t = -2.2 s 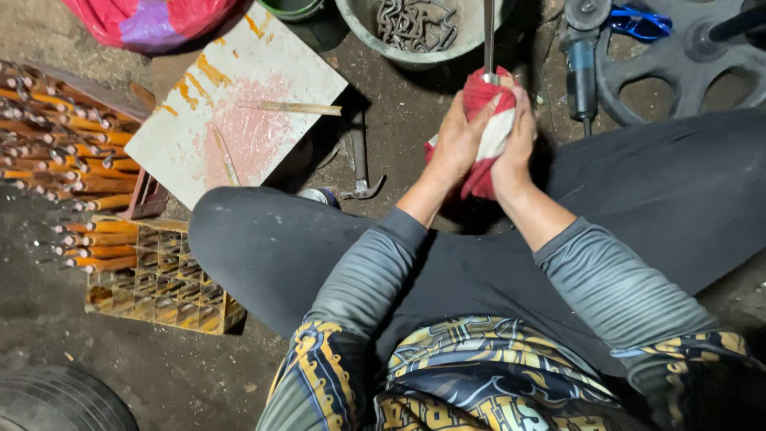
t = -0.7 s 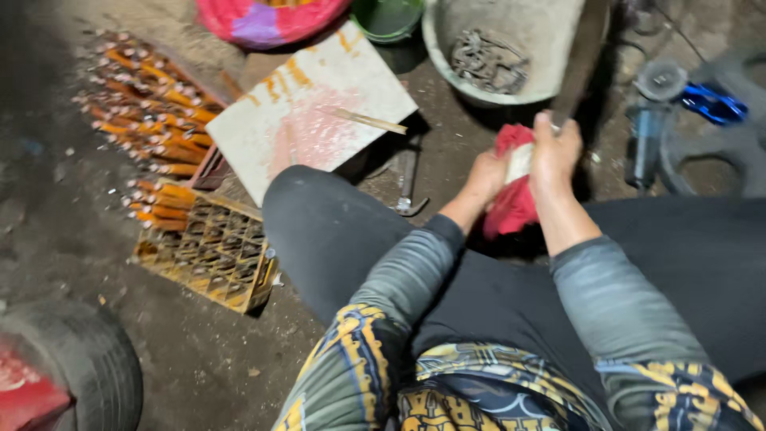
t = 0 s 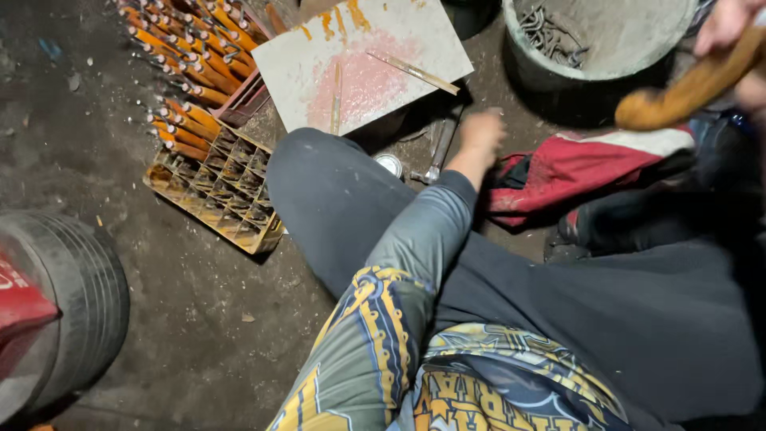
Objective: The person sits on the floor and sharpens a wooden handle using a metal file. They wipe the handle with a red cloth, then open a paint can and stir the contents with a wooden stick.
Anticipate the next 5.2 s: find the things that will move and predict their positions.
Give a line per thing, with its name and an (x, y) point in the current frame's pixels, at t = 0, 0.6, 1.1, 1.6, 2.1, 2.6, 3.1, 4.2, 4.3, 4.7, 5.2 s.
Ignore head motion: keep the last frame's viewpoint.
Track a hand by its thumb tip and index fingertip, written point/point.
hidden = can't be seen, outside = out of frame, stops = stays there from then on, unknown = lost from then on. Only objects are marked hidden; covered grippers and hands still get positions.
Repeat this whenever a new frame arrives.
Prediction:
machete with wooden handle: (724, 66) outside (438, 66) (429, 93) (428, 96) (434, 86) (425, 89) (428, 82) (423, 81) (417, 80) (413, 90)
wider flat wooden stick: (415, 73) (401, 86) (400, 92) (385, 97) (382, 96) (381, 91) (384, 93) (382, 90) (380, 90) stops
left hand: (501, 113)/(507, 117) (427, 93)/(438, 101) (393, 108)/(386, 123) (375, 110)/(374, 129) (371, 106)/(370, 124) (368, 103)/(367, 122) (371, 105)/(367, 121) (371, 104)/(364, 113) (370, 105)/(364, 112) (370, 103)/(368, 101) (368, 98)/(366, 96)
right hand: outside/(708, 32) (531, 2)/(525, 43) (466, 92)/(482, 101) (458, 110)/(476, 117) (457, 111)/(471, 113) (458, 107)/(472, 112) (454, 105)/(466, 112) (453, 102)/(470, 114) (450, 101)/(467, 111) stops

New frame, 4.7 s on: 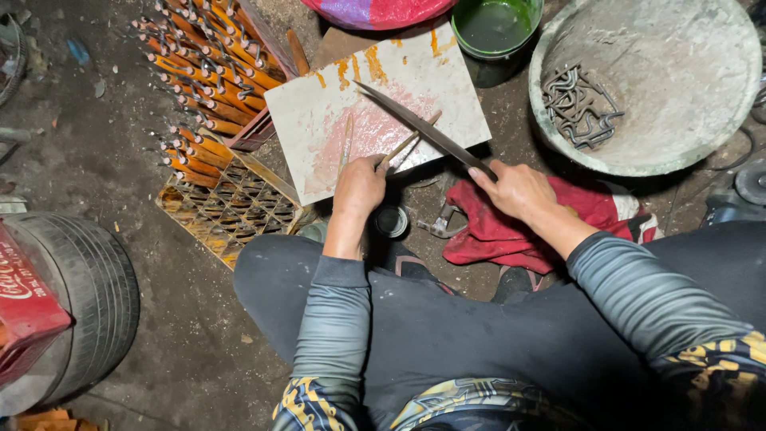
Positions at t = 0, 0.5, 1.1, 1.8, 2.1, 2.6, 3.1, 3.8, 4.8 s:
machete with wooden handle: (443, 141) (437, 151) (453, 136) (431, 155) (435, 153) (441, 143) (446, 137) (442, 132) (439, 135)

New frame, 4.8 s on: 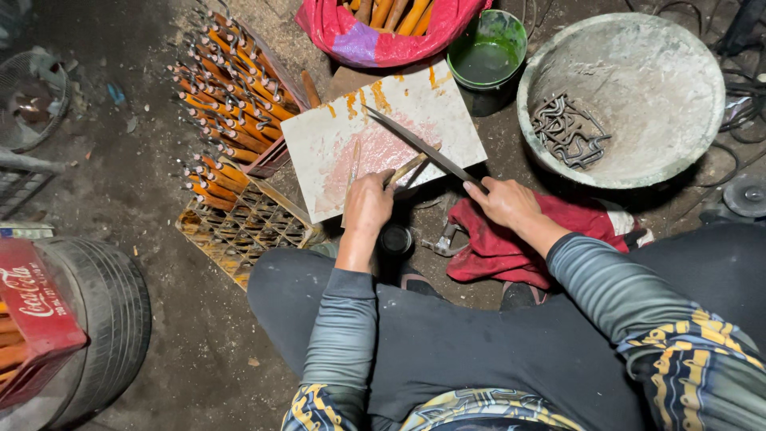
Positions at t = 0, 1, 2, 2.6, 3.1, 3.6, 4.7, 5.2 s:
machete with wooden handle: (439, 159) (442, 152) (429, 162) (422, 174) (431, 158) (421, 166) (434, 172) (462, 121)
wider flat wooden stick: (402, 171) (402, 171) (399, 175) (401, 177) (403, 178) (405, 180) (441, 195) (459, 200)
left hand: (393, 183)/(392, 170) (393, 188)/(392, 178) (392, 182)/(379, 189) (390, 182)/(379, 193) (392, 183)/(381, 193) (395, 188)/(383, 196) (429, 216)/(439, 230) (444, 220)/(454, 232)
right hand: (467, 187)/(484, 192) (468, 184)/(486, 187) (460, 190)/(474, 190) (452, 197)/(466, 195) (461, 183)/(478, 188) (452, 190)/(471, 192) (469, 207)/(497, 197) (487, 183)/(516, 175)

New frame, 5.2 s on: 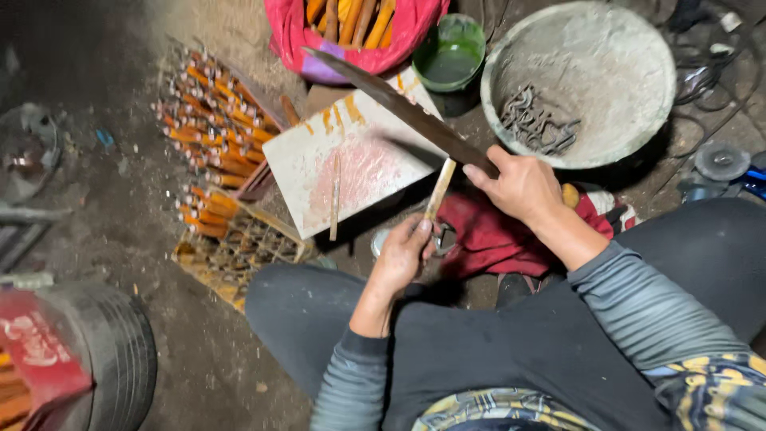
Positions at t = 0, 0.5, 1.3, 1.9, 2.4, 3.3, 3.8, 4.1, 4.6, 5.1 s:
machete with wooden handle: (429, 127) (419, 160) (433, 128) (454, 73) (436, 106) (452, 75) (442, 92) (390, 197) (446, 66) (447, 76)
wider flat wooden stick: (436, 201) (425, 196) (441, 194) (442, 190) (438, 193) (438, 191) (440, 187) (441, 176) (441, 196) (448, 194)
left hand: (424, 221)/(435, 232) (413, 210)/(430, 223) (424, 216)/(438, 226) (431, 221)/(434, 213) (431, 223)/(428, 212) (431, 224)/(426, 209) (431, 226)/(427, 213) (430, 222)/(427, 216) (434, 233)/(434, 224) (437, 234)/(434, 228)
right hand: (459, 182)/(486, 172) (456, 191)/(476, 173) (466, 173)/(497, 164) (484, 141)/(508, 143) (467, 164)/(498, 158) (480, 145)/(509, 142) (470, 153)/(499, 147) (439, 217)/(468, 194) (481, 141)/(508, 142) (480, 149)/(509, 146)

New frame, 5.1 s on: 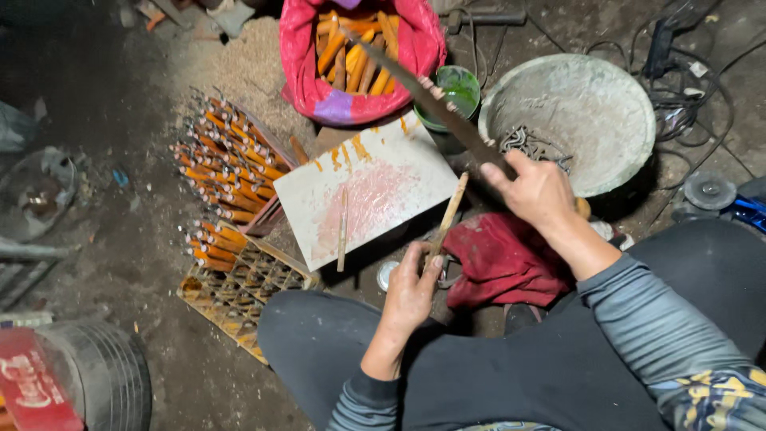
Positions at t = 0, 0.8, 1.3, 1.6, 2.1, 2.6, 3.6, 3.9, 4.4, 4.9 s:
machete with wooden handle: (443, 113) (396, 225) (422, 165) (410, 184) (395, 219) (390, 219) (417, 145) (391, 224) (382, 240) (413, 166)
wider flat wooden stick: (446, 220) (449, 208) (437, 228) (439, 233) (445, 200) (443, 202) (431, 221) (442, 203) (433, 210) (434, 229)
right hand: (475, 178)/(502, 176) (447, 242)/(473, 221) (465, 206)/(492, 194) (457, 217)/(488, 201) (445, 239)/(475, 219) (446, 241)/(476, 222) (459, 199)/(484, 188) (440, 243)/(470, 223) (436, 255)/(464, 234) (457, 209)/(485, 197)

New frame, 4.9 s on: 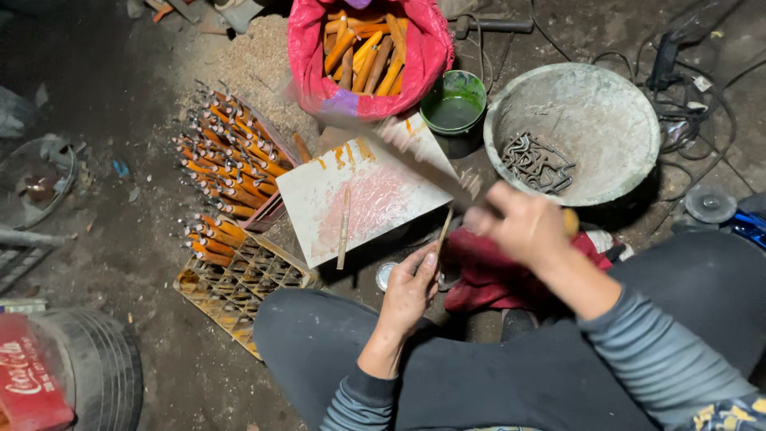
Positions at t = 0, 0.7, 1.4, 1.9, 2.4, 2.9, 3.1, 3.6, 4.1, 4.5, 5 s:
machete with wooden handle: (425, 170) (397, 226) (404, 220) (421, 163) (387, 236) (396, 211) (397, 210) (380, 237) (406, 177) (406, 173) (373, 251)
wider flat wooden stick: (443, 233) (452, 211) (456, 210) (430, 232) (435, 221) (431, 257) (433, 253) (421, 291) (423, 287) (425, 287) (411, 308)
left hand: (434, 258)/(444, 255) (440, 260)/(443, 257) (440, 262)/(437, 255) (427, 255)/(444, 241) (430, 261)/(434, 254) (427, 254)/(436, 262) (432, 259)/(439, 268) (421, 258)/(441, 272) (420, 258)/(434, 238) (424, 260)/(434, 242) (418, 258)/(426, 253)
right hand: (468, 215)/(497, 204) (454, 249)/(489, 232) (454, 241)/(490, 227) (469, 213)/(488, 204) (441, 258)/(473, 237) (454, 244)/(476, 224) (453, 241)/(480, 225) (440, 268)/(464, 242) (458, 232)/(472, 222) (454, 228)/(466, 219) (436, 280)/(458, 252)

